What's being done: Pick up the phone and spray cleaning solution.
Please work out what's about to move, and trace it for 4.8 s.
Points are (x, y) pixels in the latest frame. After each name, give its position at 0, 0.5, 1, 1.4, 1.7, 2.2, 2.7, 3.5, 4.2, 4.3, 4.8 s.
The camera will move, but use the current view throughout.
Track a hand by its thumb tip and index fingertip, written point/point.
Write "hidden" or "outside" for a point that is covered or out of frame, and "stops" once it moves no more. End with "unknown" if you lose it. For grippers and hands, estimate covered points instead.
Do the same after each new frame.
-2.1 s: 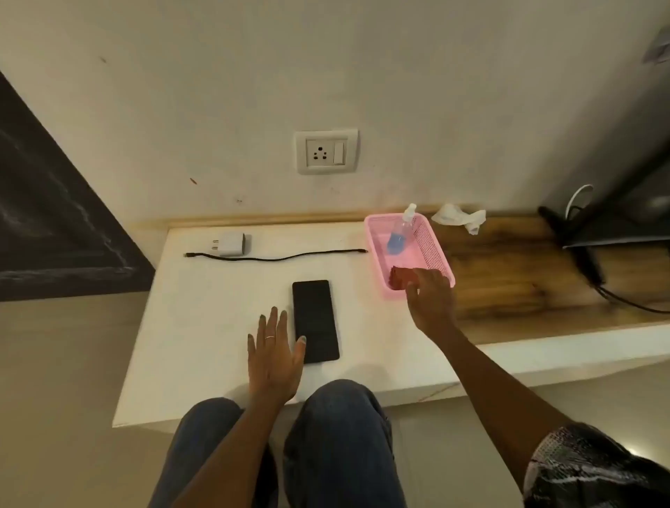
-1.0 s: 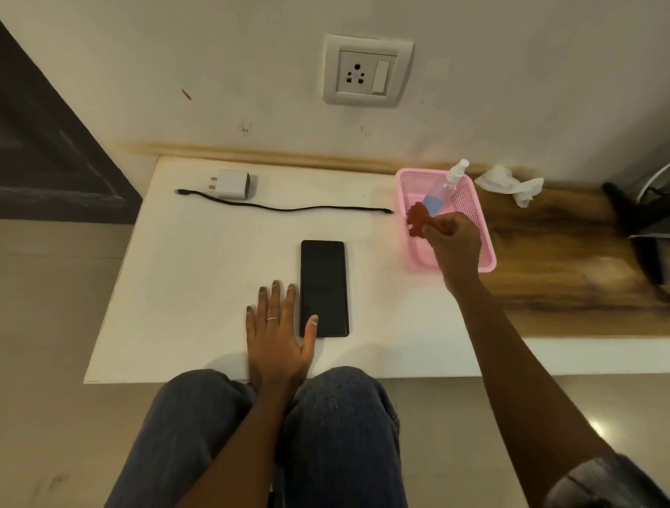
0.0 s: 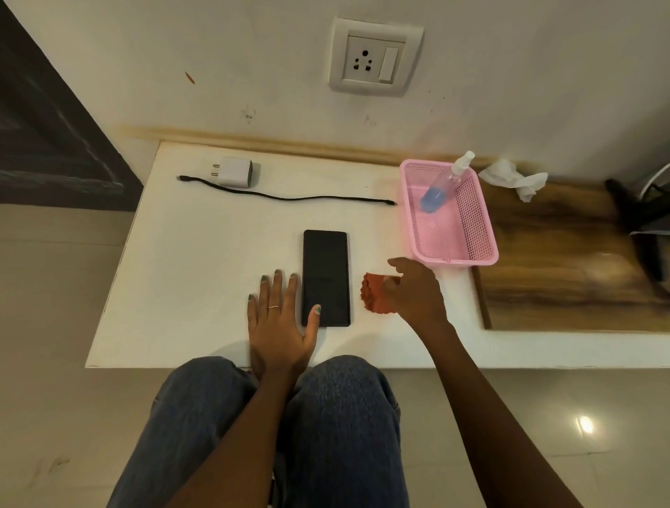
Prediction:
black smartphone: (327, 278) (327, 278) (327, 278) (327, 278) (327, 278) (315, 273) (276, 282) (227, 460) (246, 417) (249, 412) (233, 406)
clear spray bottle with blue liquid: (445, 185) (445, 185) (444, 186) (432, 207) (418, 241) (403, 257) (409, 337) outside outside outside outside
left hand: (314, 306)/(291, 277) (318, 304)/(291, 275) (315, 306)/(291, 275) (317, 308)/(291, 274) (322, 294)/(291, 270) (320, 285)/(294, 274) (285, 300)/(276, 265) (169, 437)/(263, 417) (104, 416)/(252, 334) (111, 407)/(252, 330) (136, 366)/(238, 385)
right hand: (386, 274)/(390, 258) (436, 180)/(486, 147) (447, 165)/(478, 143) (431, 195)/(476, 153) (426, 230)/(480, 186) (410, 241)/(461, 195) (418, 306)/(404, 251) (372, 486)/(364, 368) (259, 448)/(240, 373) (251, 462)/(230, 372) outside

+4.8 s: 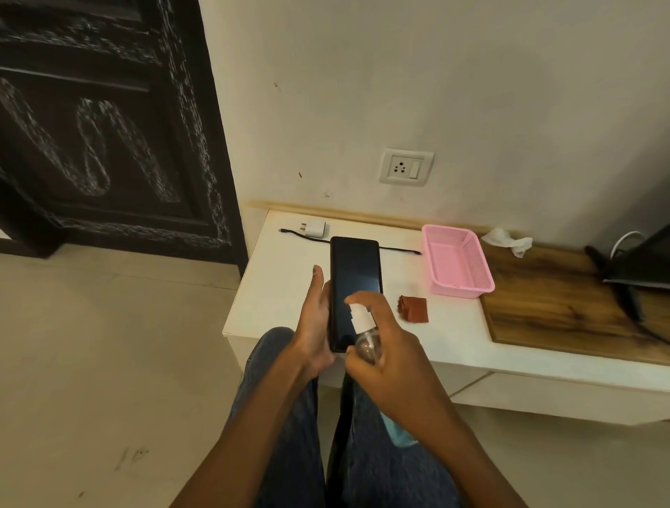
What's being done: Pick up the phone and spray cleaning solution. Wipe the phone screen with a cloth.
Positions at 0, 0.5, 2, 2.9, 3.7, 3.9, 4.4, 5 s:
black smartphone: (355, 290) (353, 298) (348, 288) (350, 294) (341, 327) (344, 346) (342, 355) (340, 346)
small rust-orange cloth: (414, 309) hidden hidden (409, 309) (418, 309) (410, 316) (368, 318) (364, 310)
clear spray bottle with blue liquid: (378, 369) (406, 303) (383, 278) stops
left hand: (320, 269)/(357, 282) (318, 274)/(352, 278) (321, 269)/(355, 276) (324, 275)/(357, 282) (309, 307)/(357, 312) (316, 324)/(363, 329) (312, 329)/(363, 329) (312, 321)/(362, 323)
right hand: (344, 345)/(341, 301) (376, 272)/(391, 227) (379, 293)/(391, 266) (417, 309)/(424, 309) (410, 306)/(420, 299) (402, 310)/(403, 302) (384, 322)/(373, 293) (371, 308)/(365, 288)

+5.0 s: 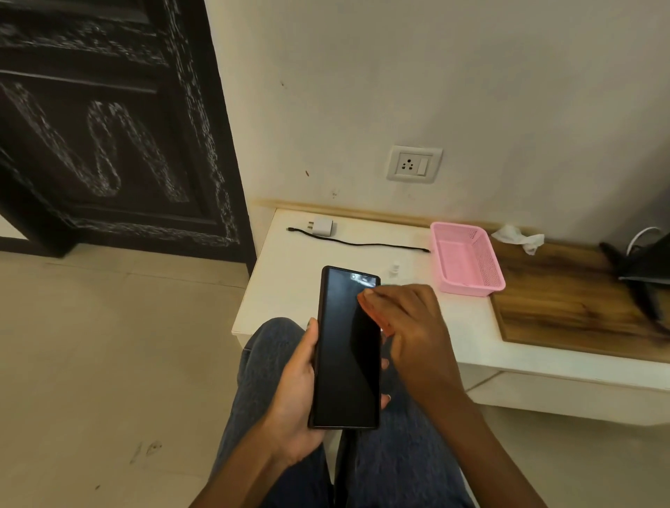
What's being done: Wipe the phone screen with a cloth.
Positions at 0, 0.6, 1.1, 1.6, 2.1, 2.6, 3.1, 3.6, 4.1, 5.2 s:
black smartphone: (348, 347) (350, 340) (346, 338) (356, 345) (366, 354) (353, 346) (361, 348) (359, 358) stops
small rust-orange cloth: (372, 311) (367, 301) (365, 312) (369, 295) (379, 294) (360, 305) (387, 292) (370, 301) (354, 304) (350, 312)
left hand: (320, 323)/(370, 323) (322, 314)/(371, 318) (317, 312)/(369, 318) (326, 315)/(380, 325) (338, 323)/(386, 329) (325, 317)/(372, 320) (333, 321)/(382, 327) (333, 326)/(378, 335) (335, 330)/(381, 342) (333, 326)/(377, 342)
right hand: (379, 309)/(372, 289) (375, 306)/(367, 277) (376, 315)/(363, 287) (378, 295)/(373, 275) (383, 282)/(375, 267) (377, 304)/(356, 271) (392, 298)/(392, 277) (380, 301)/(375, 282) (357, 301)/(355, 285) (353, 306)/(346, 291)

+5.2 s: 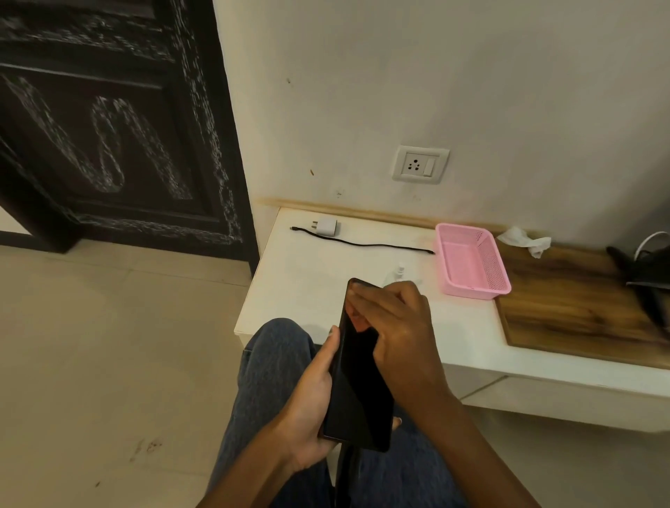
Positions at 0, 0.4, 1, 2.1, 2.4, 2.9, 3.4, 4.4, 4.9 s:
black smartphone: (362, 364) (365, 365) (354, 362) (344, 353) (348, 352) (341, 353) (345, 355) (343, 346) (340, 349)
small rust-orange cloth: (357, 315) (359, 321) (343, 335) (333, 347) (343, 323) (337, 342) (362, 326) (354, 342) (364, 349)
left hand: (340, 330)/(384, 346) (341, 330)/(389, 346) (326, 326)/(371, 336) (316, 321)/(363, 332) (316, 317)/(364, 331) (314, 318)/(362, 330) (317, 322)/(365, 332) (317, 315)/(367, 329) (315, 316)/(366, 329)
right hand: (360, 309)/(353, 294) (362, 309)/(354, 299) (349, 327)/(336, 312) (343, 339)/(327, 319) (354, 318)/(338, 300) (355, 343)/(334, 322) (373, 331)/(357, 310) (367, 347)/(353, 322) (376, 343)/(359, 323)

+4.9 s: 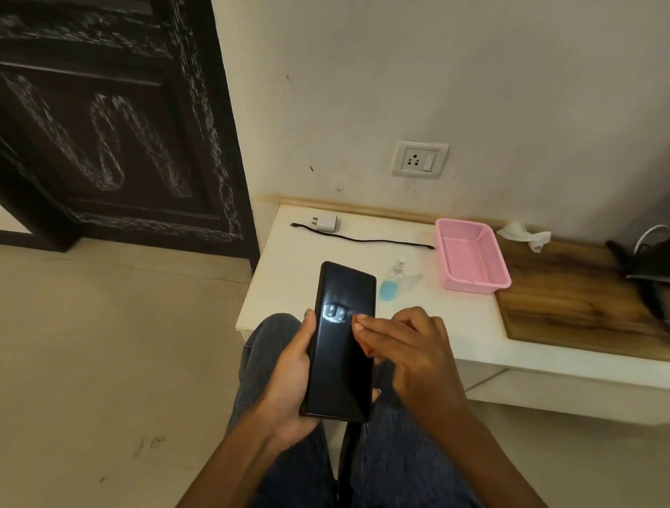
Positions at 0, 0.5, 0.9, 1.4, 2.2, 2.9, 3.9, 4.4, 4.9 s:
black smartphone: (341, 341) (341, 334) (335, 324) (332, 334) (315, 335) (303, 324) (307, 323) (312, 322) (322, 321)
small rust-orange cloth: (364, 341) (373, 315) (370, 332) (365, 339) (346, 348) (336, 359) (339, 355) (333, 357) (330, 373)
left hand: (316, 310)/(366, 321) (315, 304)/(369, 316) (307, 297)/(359, 308) (301, 309)/(351, 320) (285, 310)/(337, 322) (265, 302)/(319, 314) (271, 303)/(323, 311) (274, 300)/(329, 310) (286, 298)/(347, 313)
right hand: (377, 336)/(360, 316) (393, 314)/(373, 295) (389, 323)/(366, 305) (385, 336)/(362, 317) (364, 345)/(343, 328) (350, 351)/(331, 338) (355, 348)/(336, 332) (349, 344)/(327, 333) (341, 356)/(322, 349)

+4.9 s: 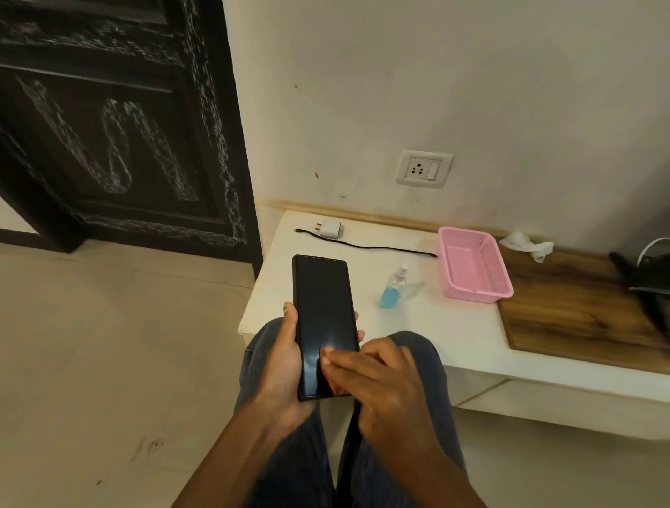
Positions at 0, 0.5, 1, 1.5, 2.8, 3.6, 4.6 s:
black smartphone: (326, 326) (330, 328) (338, 326) (339, 324) (327, 327) (325, 322) (319, 324)
small rust-orange cloth: (333, 378) (327, 384) (346, 358) (331, 341) (311, 385) (321, 394) (359, 393)
left hand: (290, 302)/(351, 319) (296, 303)/(355, 320) (305, 303)/(363, 319) (310, 299)/(363, 317) (296, 302)/(350, 318) (290, 300)/(347, 308) (282, 307)/(335, 302)
right hand: (344, 361)/(326, 354) (336, 361)/(316, 358) (353, 342)/(333, 333) (349, 334)/(323, 319) (322, 371)/(303, 358) (331, 374)/(309, 362) (369, 372)/(345, 361)

